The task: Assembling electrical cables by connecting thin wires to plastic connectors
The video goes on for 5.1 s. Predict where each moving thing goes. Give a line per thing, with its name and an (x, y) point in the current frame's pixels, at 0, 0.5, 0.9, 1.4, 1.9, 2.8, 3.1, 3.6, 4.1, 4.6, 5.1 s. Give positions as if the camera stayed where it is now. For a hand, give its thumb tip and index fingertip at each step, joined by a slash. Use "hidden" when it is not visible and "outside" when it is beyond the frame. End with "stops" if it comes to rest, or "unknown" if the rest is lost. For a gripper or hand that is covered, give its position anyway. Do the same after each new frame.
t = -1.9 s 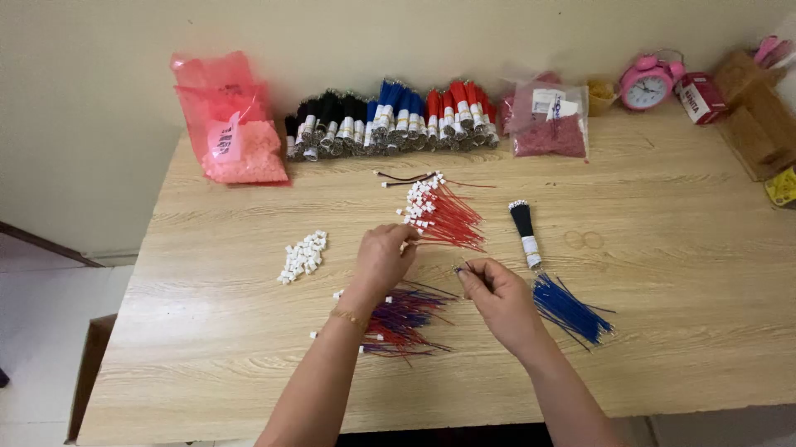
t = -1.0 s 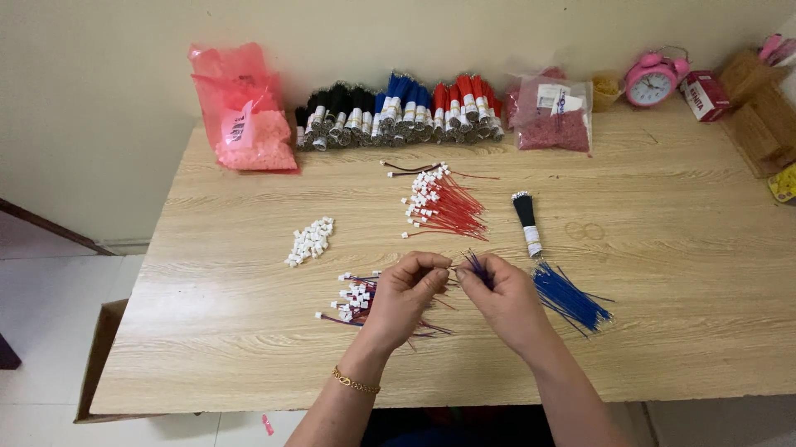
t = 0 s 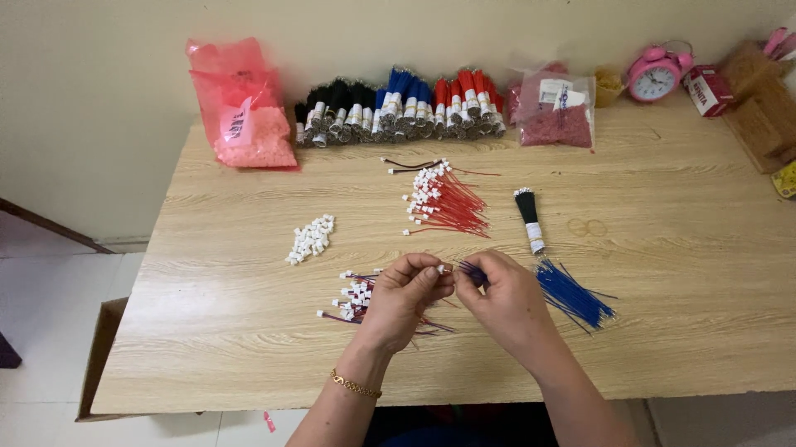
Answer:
small bunch of blue wires: (473, 272) (465, 273) (487, 242) (467, 248) (459, 256) (474, 269) (471, 270) (458, 265) (442, 256) (481, 231) (467, 239)
red wire with white connector: (444, 269) (446, 271) (409, 265) hidden hidden hidden hidden hidden hidden hidden hidden
red wire with white connector: (429, 228) (429, 228) (429, 228) (429, 228) (449, 254) (444, 265) (446, 267) (441, 264) (428, 258) hidden hidden
left hand: (434, 270)/(437, 264) (439, 274)/(442, 267) (409, 262)/(407, 260) (408, 235)/(405, 229) (446, 257)/(448, 253) (436, 265)/(441, 253) (438, 270)/(443, 261) (432, 265)/(436, 257) (423, 259)/(428, 253) (422, 229)/(422, 220) (433, 219)/(437, 213)
right hand: (458, 273)/(463, 272) (450, 277)/(458, 281) (478, 245)/(468, 249) (462, 252)/(464, 249) (461, 256)/(457, 254) (456, 271)/(458, 270) (459, 272)/(461, 273) (444, 270)/(448, 270) (435, 264)/(437, 262) (475, 233)/(474, 235) (462, 243)/(462, 241)

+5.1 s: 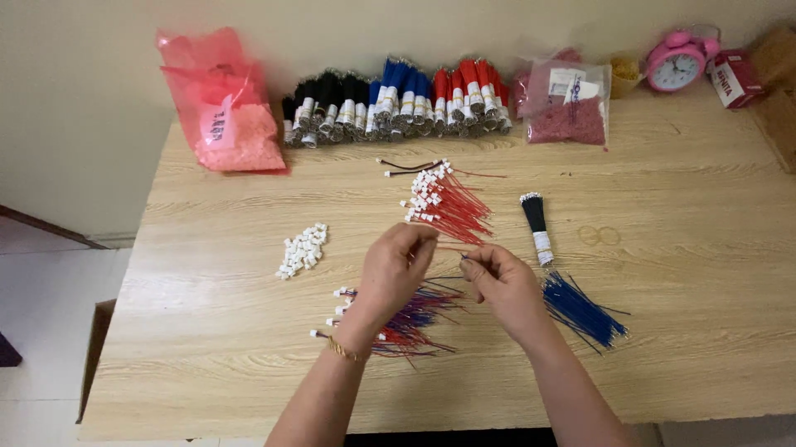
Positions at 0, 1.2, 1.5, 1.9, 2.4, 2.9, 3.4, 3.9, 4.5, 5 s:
small bunch of blue wires: (470, 260) (486, 303) (484, 306) (485, 305) (483, 304) (473, 304) (457, 300) (476, 268) (463, 280) (465, 306)
red wire with white connector: (445, 236) (452, 287) (450, 293) (450, 293) (452, 292) (447, 290) (440, 291) hidden hidden hidden
red wire with white connector: (448, 248) (448, 248) (448, 248) (448, 248) (448, 248) (448, 248) (448, 248) (448, 248) (432, 271) (443, 296)
left hand: (432, 241)/(437, 233) (438, 286)/(444, 278) (436, 288)/(444, 278) (436, 288)/(445, 279) (439, 287)/(447, 279) (433, 286)/(441, 279) (430, 295)/(435, 287) (406, 264)/(396, 255) (423, 279)/(423, 268) (444, 303)/(441, 283)
right hand: (464, 264)/(465, 260) (466, 301)/(468, 300) (465, 304)/(467, 301) (463, 302)/(466, 303) (467, 298)/(470, 301) (454, 299)/(460, 305) (443, 303)/(450, 305) (462, 271)/(463, 264) (455, 283)/(451, 279) (460, 309)/(458, 307)

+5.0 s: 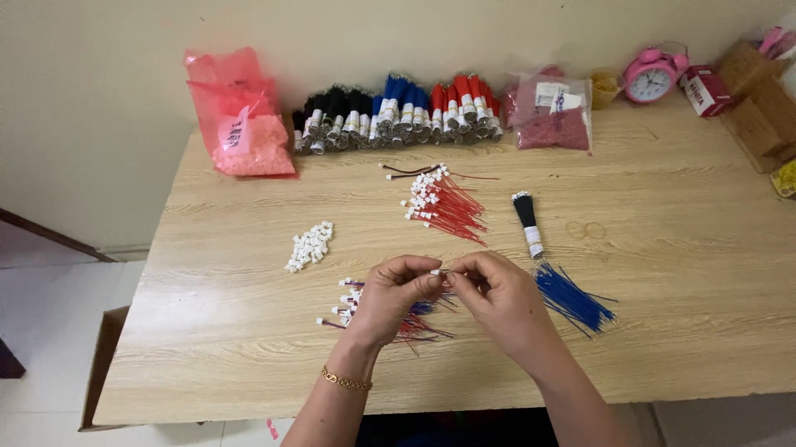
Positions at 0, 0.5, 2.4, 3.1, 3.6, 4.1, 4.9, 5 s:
thick bunch of blue wires: hidden hidden (568, 287) (589, 258) (626, 260) (654, 257) (526, 272) (530, 272)
pile of loose blue wires: (575, 298) (575, 298) (575, 298) (575, 298) (575, 298) (596, 305) (583, 298) (583, 298)
right hand: (453, 276)/(451, 275) (456, 281)/(455, 283) (560, 295)/(577, 285) (593, 269)/(594, 265) (626, 271)/(619, 271) (650, 269)/(637, 269) (521, 277)/(511, 276) (520, 275)/(517, 282)

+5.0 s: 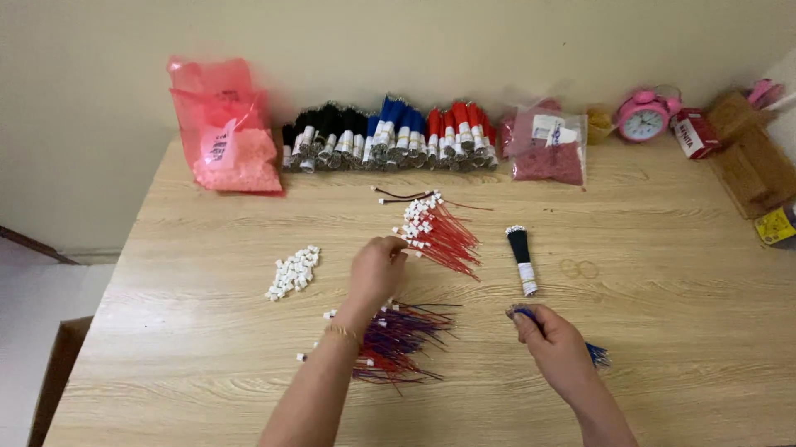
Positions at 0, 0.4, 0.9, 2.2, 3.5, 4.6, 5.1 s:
thick bunch of blue wires: (526, 315) (497, 294) (480, 292) (484, 340) (466, 327) (475, 258) (457, 264)
red wire with white connector: hidden (440, 257) (413, 280) (454, 337) (441, 327) hidden hidden
red wire with white connector: hidden hidden hidden hidden hidden (426, 215) (437, 267)
left hand: (409, 257)/(411, 249) (428, 258)/(422, 257) (409, 284)/(410, 276) (446, 342)/(448, 331) (440, 333)/(440, 321) (413, 215)/(416, 215) (429, 266)/(435, 262)
right hand: (515, 318)/(512, 325) (482, 301)/(480, 300) (464, 291)/(463, 297) (470, 348)/(484, 350) (449, 333)/(459, 340) (463, 256)/(466, 271) (449, 266)/(443, 262)

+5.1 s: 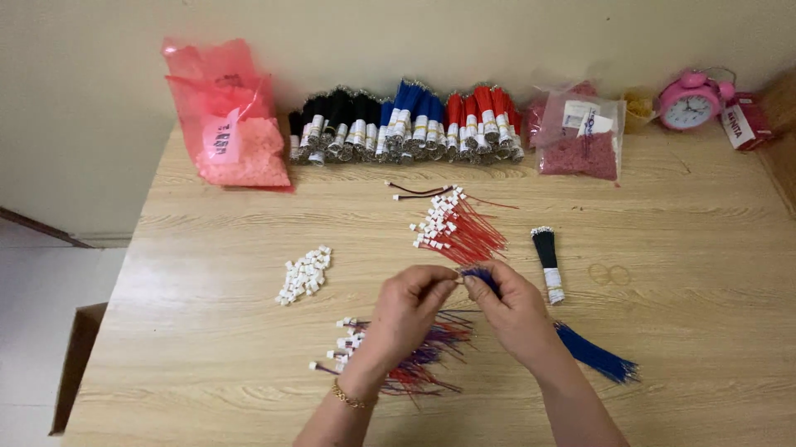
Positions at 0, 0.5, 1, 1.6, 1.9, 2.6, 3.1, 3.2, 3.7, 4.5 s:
thick bunch of blue wires: (480, 277) (486, 288) (502, 305) (496, 319) (492, 321) (472, 316) (517, 268) (496, 272) (496, 274) (508, 316)
red wire with white connector: (458, 279) (463, 289) (464, 298) (461, 306) (460, 309) (453, 307) (437, 304) (437, 304) (437, 304) hidden
red wire with white connector: hidden hidden hidden hidden hidden hidden hidden (433, 249) (446, 244) (474, 308)
left hand: (449, 280)/(456, 274) (455, 290)/(459, 289) (450, 298)/(458, 288) (455, 312)/(459, 299) (452, 314)/(455, 299) (451, 314)/(455, 301) (413, 268)/(413, 257) (420, 254)/(418, 239) (428, 244)/(431, 237) (469, 310)/(472, 302)
right hand: (471, 279)/(465, 274) (478, 293)/(471, 294) (485, 308)/(479, 300) (481, 323)/(488, 312) (479, 327)/(485, 314) (463, 322)/(466, 311) (507, 269)/(502, 273) (489, 276)/(487, 278) (482, 275)/(481, 275) (491, 312)/(486, 311)

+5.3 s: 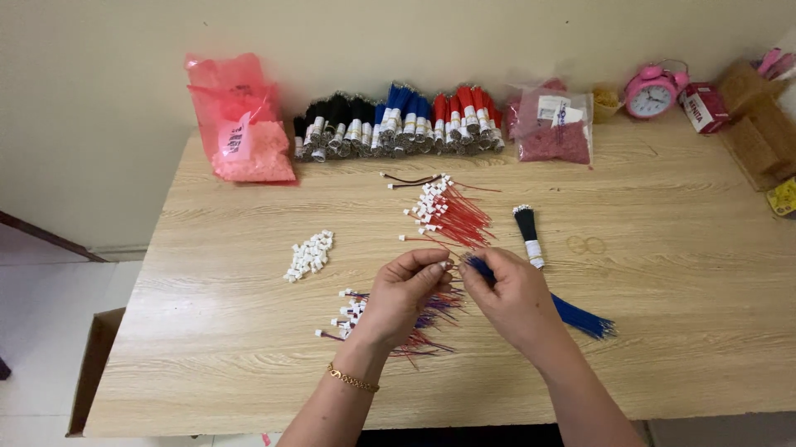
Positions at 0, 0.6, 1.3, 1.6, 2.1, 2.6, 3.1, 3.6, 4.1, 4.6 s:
thick bunch of blue wires: (480, 267) (474, 268) (495, 234) (477, 240) (472, 242) (475, 261) (481, 266) (474, 267) (473, 263) (468, 267)
red wire with white connector: (448, 264) (451, 264) (425, 271) hidden hidden hidden hidden hidden hidden hidden
red wire with white connector: (429, 240) (429, 240) (429, 240) (434, 238) (440, 217) (454, 254) (449, 264) (448, 267) (443, 263) (441, 265)
left hand: (439, 267)/(445, 256) (439, 269)/(444, 258) (408, 261)/(411, 255) (406, 240)/(405, 233) (423, 223)/(425, 216) (450, 260)/(453, 256) (442, 265)/(445, 257) (440, 268)/(443, 259) (433, 266)/(437, 258) (432, 268)/(437, 259)
right hand: (465, 267)/(465, 266) (458, 273)/(462, 272) (485, 235)/(481, 240) (475, 241)/(472, 247) (465, 247)/(464, 252) (465, 264)/(461, 259) (464, 272)/(463, 268) (461, 272)/(467, 273) (458, 269)/(464, 268) (452, 272)/(458, 272)

